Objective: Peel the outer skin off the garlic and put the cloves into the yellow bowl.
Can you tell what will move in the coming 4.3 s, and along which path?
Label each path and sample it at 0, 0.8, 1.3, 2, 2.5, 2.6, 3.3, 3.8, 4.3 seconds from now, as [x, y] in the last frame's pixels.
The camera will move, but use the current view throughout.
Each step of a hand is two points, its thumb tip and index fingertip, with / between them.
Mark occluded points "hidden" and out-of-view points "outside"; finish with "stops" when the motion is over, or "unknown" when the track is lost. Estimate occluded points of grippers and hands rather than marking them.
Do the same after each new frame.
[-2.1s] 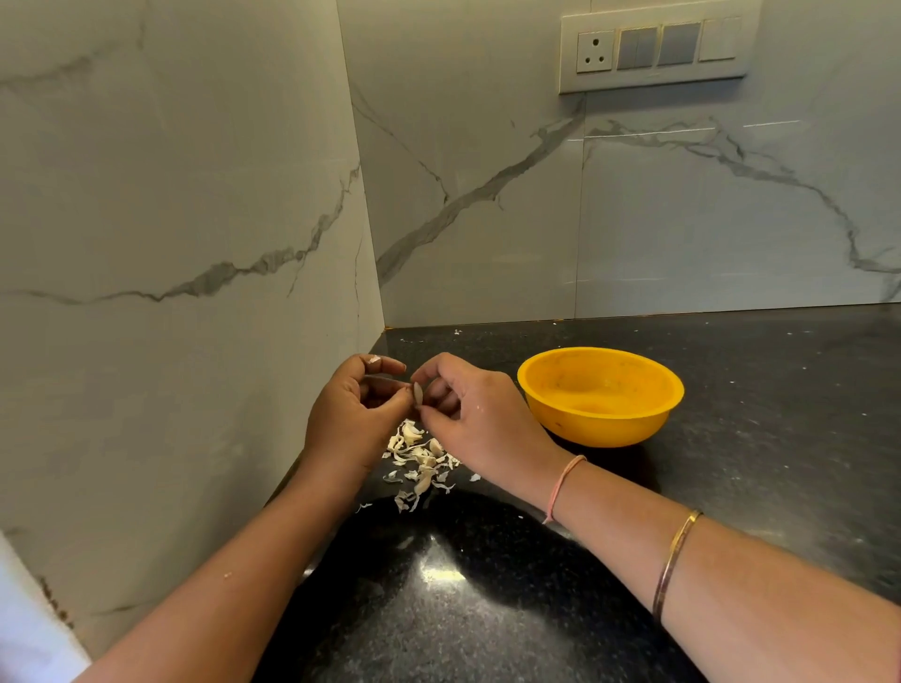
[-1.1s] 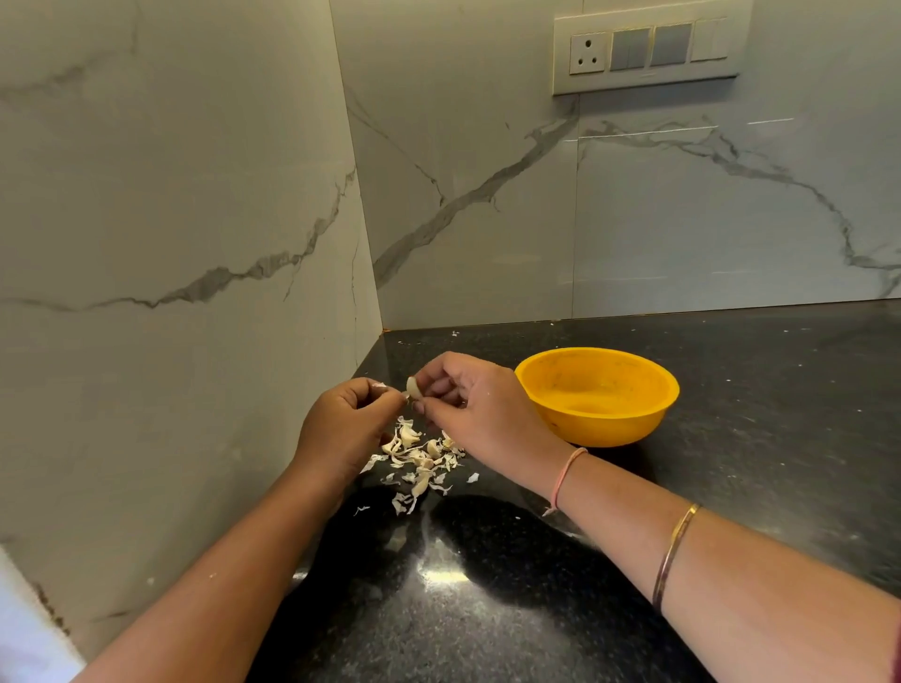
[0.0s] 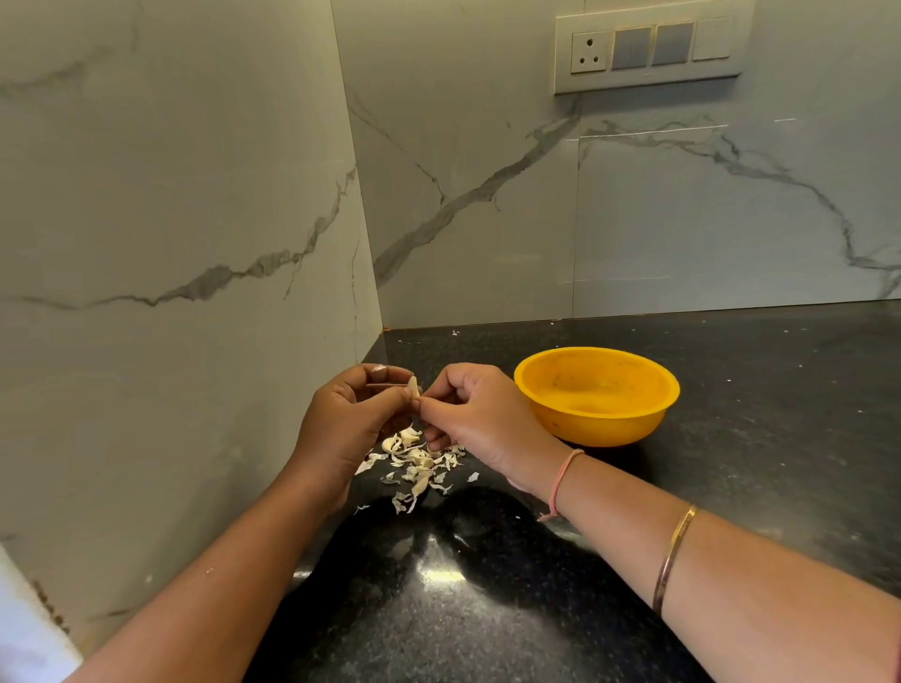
garlic clove: [412, 387] [416, 403] [414, 408] [416, 402] [412, 407] [412, 404] [413, 395] stops
left hand: [408, 391]/[412, 378] [421, 401]/[397, 385] [414, 406]/[388, 393] [410, 399]/[415, 405] [406, 405]/[414, 406] [406, 403]/[413, 405] [402, 398]/[412, 402] [408, 392]/[415, 388] [412, 399]/[419, 383]
right hand: [416, 403]/[419, 408] [414, 402]/[404, 385] [409, 405]/[404, 393] [418, 407]/[410, 388] [414, 415]/[403, 397] [416, 407]/[404, 391] [420, 403]/[404, 387] [426, 394]/[418, 386] [420, 396]/[423, 394]

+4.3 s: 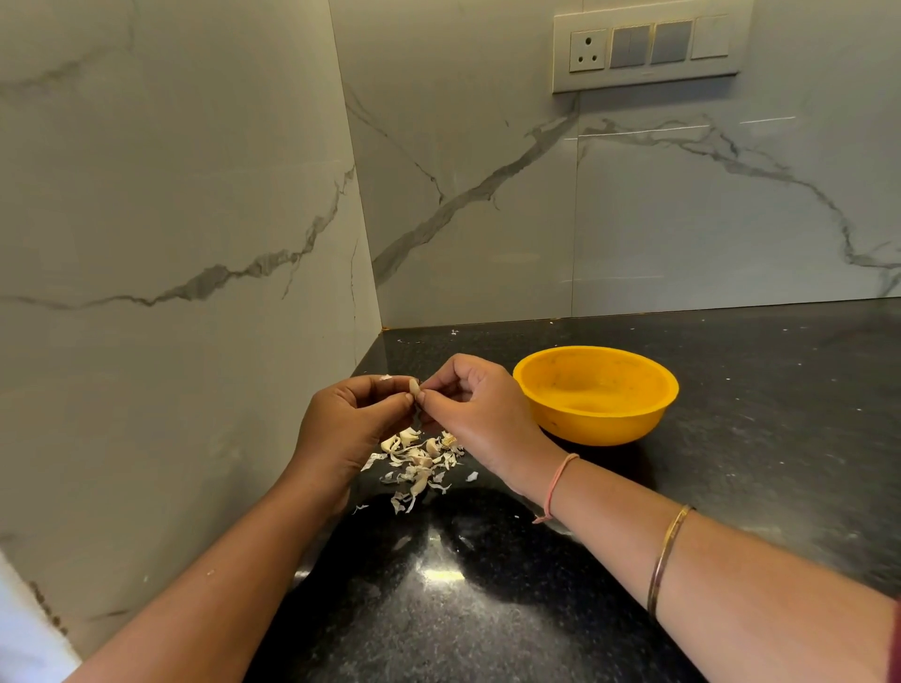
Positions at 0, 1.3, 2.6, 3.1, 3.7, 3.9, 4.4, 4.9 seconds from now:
left hand: [411, 398]/[418, 382] [402, 387]/[414, 388] [390, 366]/[401, 407] [408, 375]/[415, 383] [410, 388]/[413, 380] [411, 394]/[413, 385] [416, 397]/[425, 378] [412, 387]/[403, 372]

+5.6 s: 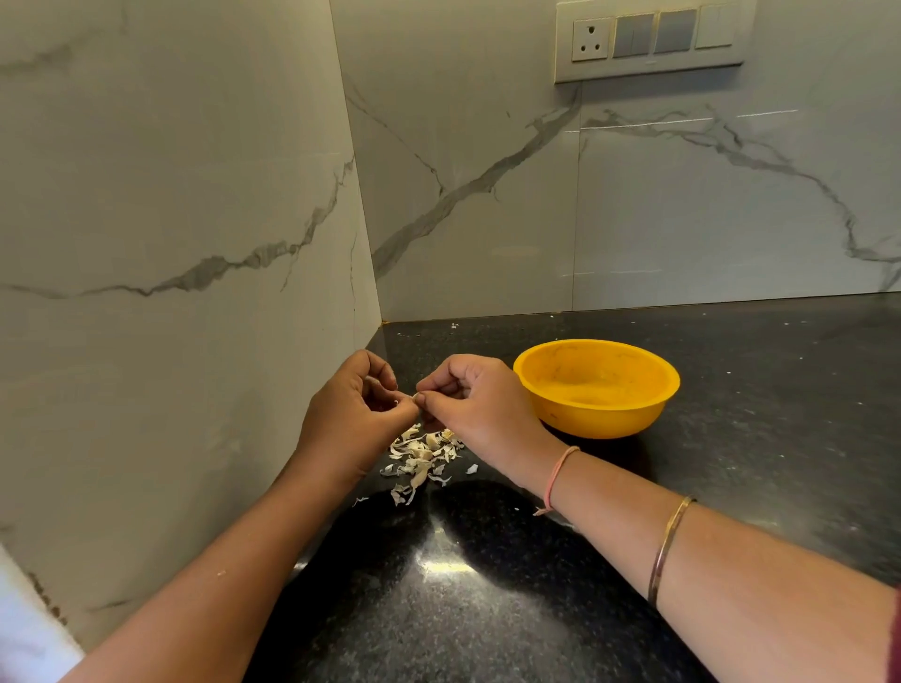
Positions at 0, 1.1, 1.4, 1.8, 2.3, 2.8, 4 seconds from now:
left hand: [414, 398]/[397, 390] [405, 388]/[410, 380] [405, 389]/[411, 381] [398, 370]/[412, 387] [409, 397]/[416, 403] [405, 398]/[413, 405] [402, 376]/[397, 395]
right hand: [419, 398]/[416, 392] [414, 396]/[409, 373] [411, 396]/[406, 367] [410, 397]/[406, 369] [415, 401]/[395, 372] [409, 394]/[395, 370] [415, 392]/[413, 361]

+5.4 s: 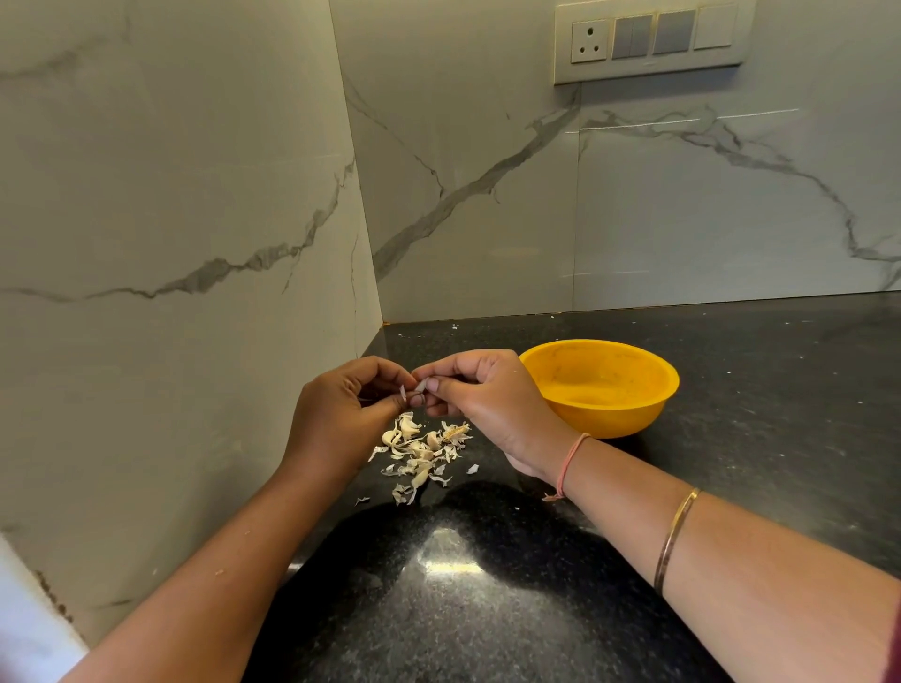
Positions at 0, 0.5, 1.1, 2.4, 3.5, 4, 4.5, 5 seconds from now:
left hand: [417, 397]/[419, 386] [416, 398]/[417, 388] [420, 401]/[420, 391] [418, 391]/[401, 371] [381, 380]/[406, 374] [410, 385]/[400, 377] [411, 387]/[391, 368] [396, 375]/[413, 383]
right hand: [430, 384]/[415, 376] [429, 384]/[414, 376] [433, 386]/[417, 379] [426, 389]/[413, 386] [436, 380]/[424, 377] [423, 392]/[419, 380] [416, 397]/[410, 384] [421, 391]/[416, 383]

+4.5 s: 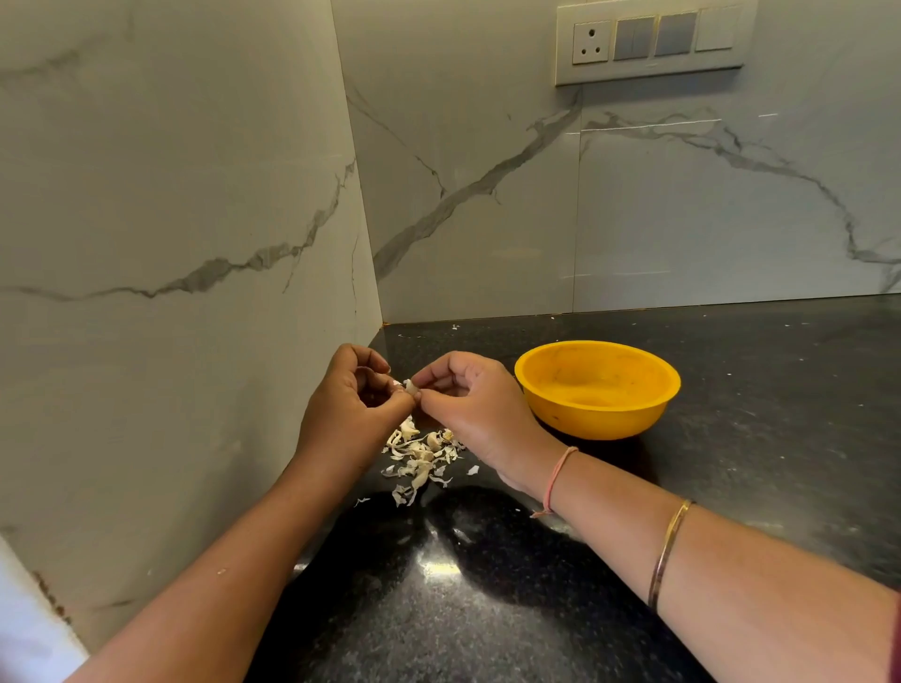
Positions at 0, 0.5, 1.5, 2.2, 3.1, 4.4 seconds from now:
garlic clove: [412, 390] [414, 383] [410, 387] [414, 381] [426, 372] hidden
left hand: [411, 388]/[391, 368] [396, 375]/[414, 383] [409, 381]/[416, 388] [404, 380]/[414, 385] [397, 381]/[408, 395] [377, 397]/[394, 392]
right hand: [416, 398]/[410, 385] [421, 392]/[417, 384] [421, 392]/[417, 387] [423, 382]/[410, 380] [429, 373]/[419, 381] [545, 327]/[541, 333]

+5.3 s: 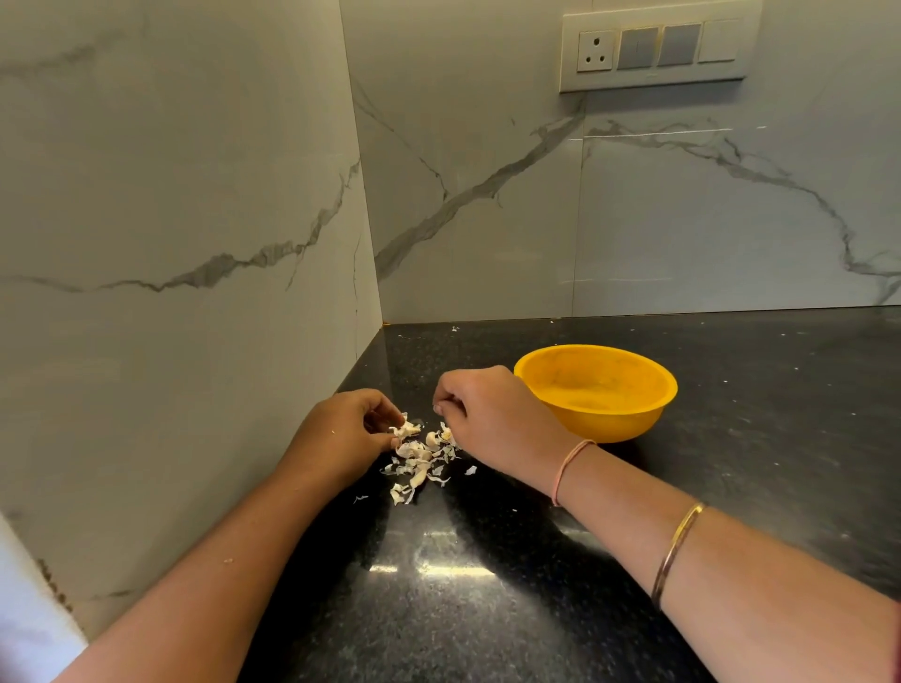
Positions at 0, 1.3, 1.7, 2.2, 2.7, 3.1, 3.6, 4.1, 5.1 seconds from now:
garlic clove: [393, 438] [423, 377] [388, 371] [405, 382] [417, 389] [424, 390] [425, 388] [404, 364] [422, 378]
left hand: [403, 437]/[408, 421] [420, 383]/[431, 378] [402, 376]/[401, 366] [418, 393]/[412, 367] [420, 398]/[424, 369] [421, 401]/[425, 372] [431, 398]/[428, 374] [404, 367]/[413, 345] [419, 382]/[427, 366]
right hand: [436, 392]/[431, 402] [420, 387]/[429, 398] [420, 379]/[441, 396] [428, 386]/[426, 390] [429, 389]/[419, 397] [429, 394]/[422, 403] [432, 392]/[426, 395] [440, 385]/[433, 406] [423, 385]/[424, 386]

